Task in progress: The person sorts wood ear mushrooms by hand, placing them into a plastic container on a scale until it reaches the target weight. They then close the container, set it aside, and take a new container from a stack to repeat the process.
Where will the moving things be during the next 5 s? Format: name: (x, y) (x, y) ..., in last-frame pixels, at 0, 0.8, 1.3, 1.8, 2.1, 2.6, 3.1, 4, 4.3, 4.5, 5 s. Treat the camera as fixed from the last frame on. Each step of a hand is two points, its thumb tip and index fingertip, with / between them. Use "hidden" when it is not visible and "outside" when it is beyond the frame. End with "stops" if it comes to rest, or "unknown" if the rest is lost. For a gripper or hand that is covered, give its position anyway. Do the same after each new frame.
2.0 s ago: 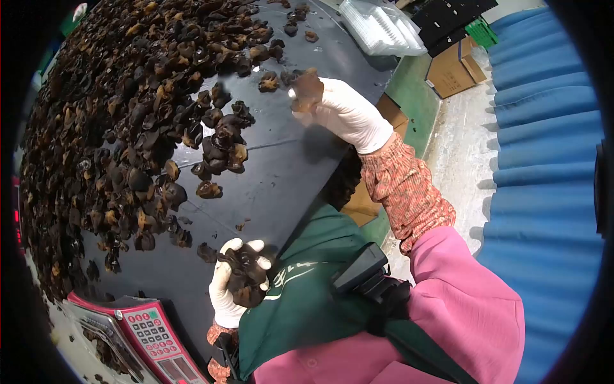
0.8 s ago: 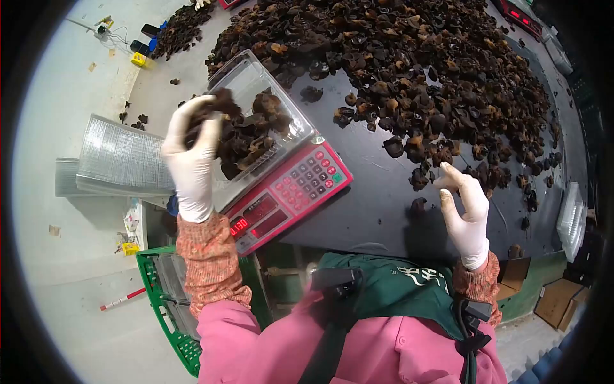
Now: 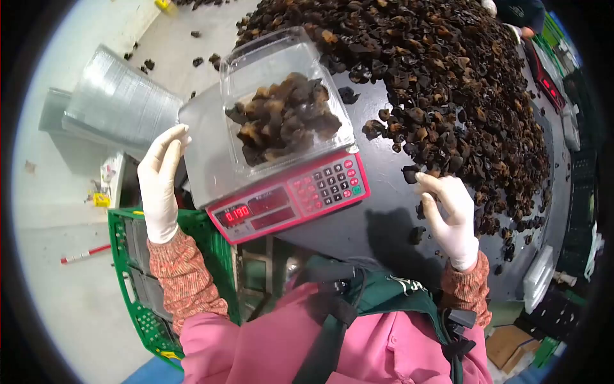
clear plastic clamshell container: (283, 106) (283, 106) (283, 106) (283, 106) (283, 106) (283, 106) (283, 106) (283, 134) (286, 134) (271, 158) (141, 265)
left hand: (174, 141)/(182, 128) (234, 105)/(237, 88) (257, 97)/(260, 79) (251, 91)/(254, 80) (261, 113)/(256, 91) (170, 159)/(174, 149) (225, 161)/(244, 175) (237, 188)/(253, 198) (240, 196)/(257, 206) (231, 224)/(246, 230) (123, 295)/(129, 275)
right hand: (423, 196)/(420, 178) (317, 170)/(303, 135) (382, 144)/(374, 114) (400, 152)/(395, 125) (402, 162)/(391, 132) (465, 264)/(459, 254) (494, 246)/(491, 236) (342, 141)/(342, 136) (347, 149)/(342, 148) (332, 175)/(333, 174) (239, 278)/(218, 249)

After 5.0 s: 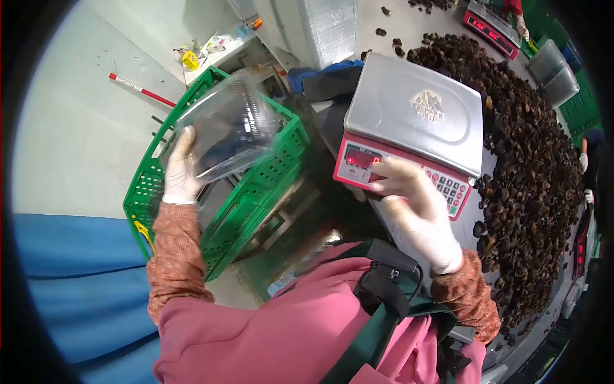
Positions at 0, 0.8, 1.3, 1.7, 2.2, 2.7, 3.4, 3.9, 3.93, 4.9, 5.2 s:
clear plastic clamshell container: hidden hidden hidden hidden outside (465, 142) (460, 134) stops
clear plastic clamshell container: hidden hidden hidden hidden outside (459, 85) (560, 165) (500, 299) (496, 299) outside outside
left hand: (189, 133)/(208, 124) outside outside outside outside (449, 103)/(463, 72) (553, 143)/(568, 149) (509, 297)/(528, 286) (515, 288)/(532, 272) (462, 345)/(480, 352) (464, 367)/(487, 363)
right hand: (389, 199)/(387, 166) (478, 264)/(476, 252) (478, 292)/(475, 282) (473, 311)/(472, 302) (473, 304)/(472, 296) (469, 307)/(468, 299) (499, 312)/(507, 292) (501, 340)/(503, 324) (500, 341)/(502, 324) outside outside

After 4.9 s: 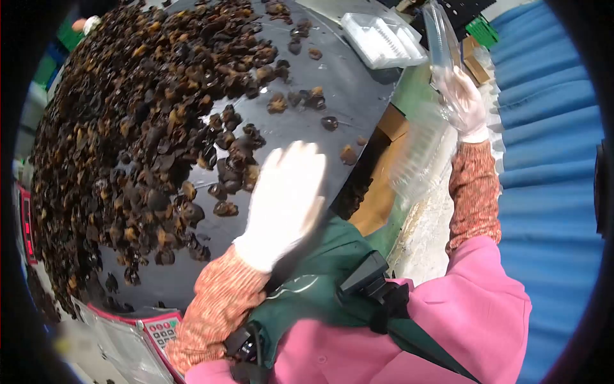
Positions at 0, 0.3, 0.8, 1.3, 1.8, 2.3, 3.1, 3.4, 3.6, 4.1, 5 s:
clear plastic clamshell container: (432, 110) (451, 150) (447, 161) (429, 156) (305, 115) (317, 117) stops
handful of wood ear mushrooms: hidden hidden hidden hidden hidden hidden (172, 263) (180, 273) (192, 290) (221, 314) (256, 303)
left hand: (314, 201)/(319, 159) (355, 140)/(340, 97) (396, 162)/(394, 133) (387, 192)/(390, 180) (257, 260)/(260, 247) (233, 198)/(228, 179) (171, 268)/(168, 245) (172, 284)/(175, 256) (167, 300)/(184, 273) (209, 296)/(215, 290) (264, 302)/(267, 288)
right hand: (454, 73)/(430, 68) (475, 117)/(454, 113) (474, 131)/(453, 127) (459, 120)/(435, 120) (359, 70)/(346, 79) (353, 143)/(346, 132) (222, 198)/(209, 192) (222, 239)/(205, 229) (233, 237)/(216, 225) (245, 266)/(227, 259) (246, 269)/(243, 256)

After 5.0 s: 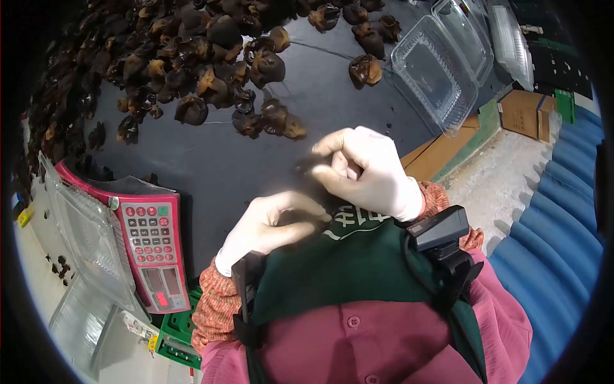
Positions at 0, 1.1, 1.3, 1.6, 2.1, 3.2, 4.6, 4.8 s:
handful of wood ear mushrooms: (297, 221) (237, 205) (234, 173) (228, 174) (220, 178) (458, 68) hidden hidden
left hand: (309, 225)/(320, 207) (226, 172)/(237, 161) (249, 162)/(230, 130) (244, 163)/(241, 152) (233, 170)/(234, 158) (461, 69)/(461, 54) (356, 13)/outside (358, 13)/outside
right hand: (315, 173)/(322, 154) (264, 123)/(268, 116) (320, 111)/(324, 107) (297, 136)/(295, 122) (306, 157)/(305, 148) (469, 85)/(471, 70) (467, 45)/(457, 29) (448, 4)/outside

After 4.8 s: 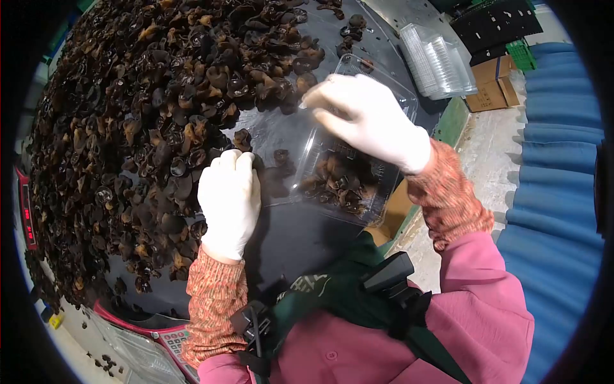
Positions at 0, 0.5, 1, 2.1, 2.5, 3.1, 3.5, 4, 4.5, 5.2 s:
wood ear mushroom piece: hidden hidden hidden hidden hidden (208, 269) (227, 263) hidden hidden hidden
left hand: (249, 173)/(252, 155) (277, 179)/(279, 166) (262, 177)/(261, 160) (208, 186)/(185, 160) (223, 256)/(223, 244) (198, 272)/(194, 264) (221, 266)/(217, 255) (238, 241)/(228, 223) (255, 218)/(256, 204) (249, 176)/(248, 162)
right hand: (319, 121)/(315, 108) (342, 135)/(341, 119) (313, 79)/(313, 74) (331, 149)/(317, 130) (256, 174)/(241, 161) (239, 223)/(222, 207) (287, 205)/(279, 202) (358, 181)/(350, 168) (368, 188)/(363, 177) (387, 174)/(381, 165)

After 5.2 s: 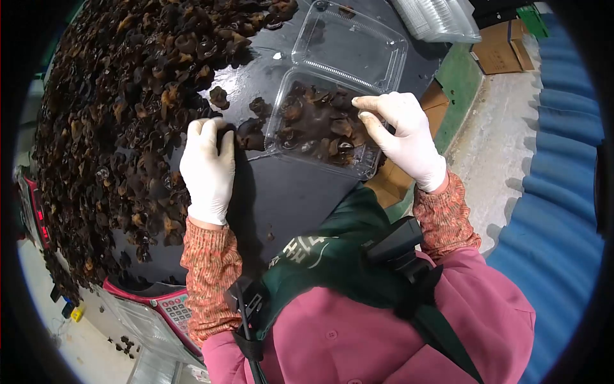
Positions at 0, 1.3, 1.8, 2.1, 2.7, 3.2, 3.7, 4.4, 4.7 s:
handful of wood ear mushrooms: hidden hidden hidden hidden (210, 215) (208, 250) (207, 269) (211, 259) (214, 266)
left hand: (223, 131)/(220, 118) (185, 147)/(184, 135) (156, 234)/(152, 224) (151, 256)/(145, 247) (205, 233)/(186, 223) (190, 247)/(196, 233) (186, 248)/(207, 241) (179, 250)/(208, 231) (188, 254)/(210, 237)
right hand: (368, 115)/(360, 105) (382, 106)/(376, 97) (409, 116)/(403, 109) (354, 166)/(328, 154) (214, 213)/(217, 205) (217, 252)/(216, 244) (203, 214)/(199, 206) (199, 243)/(189, 233) (190, 221)/(186, 214)

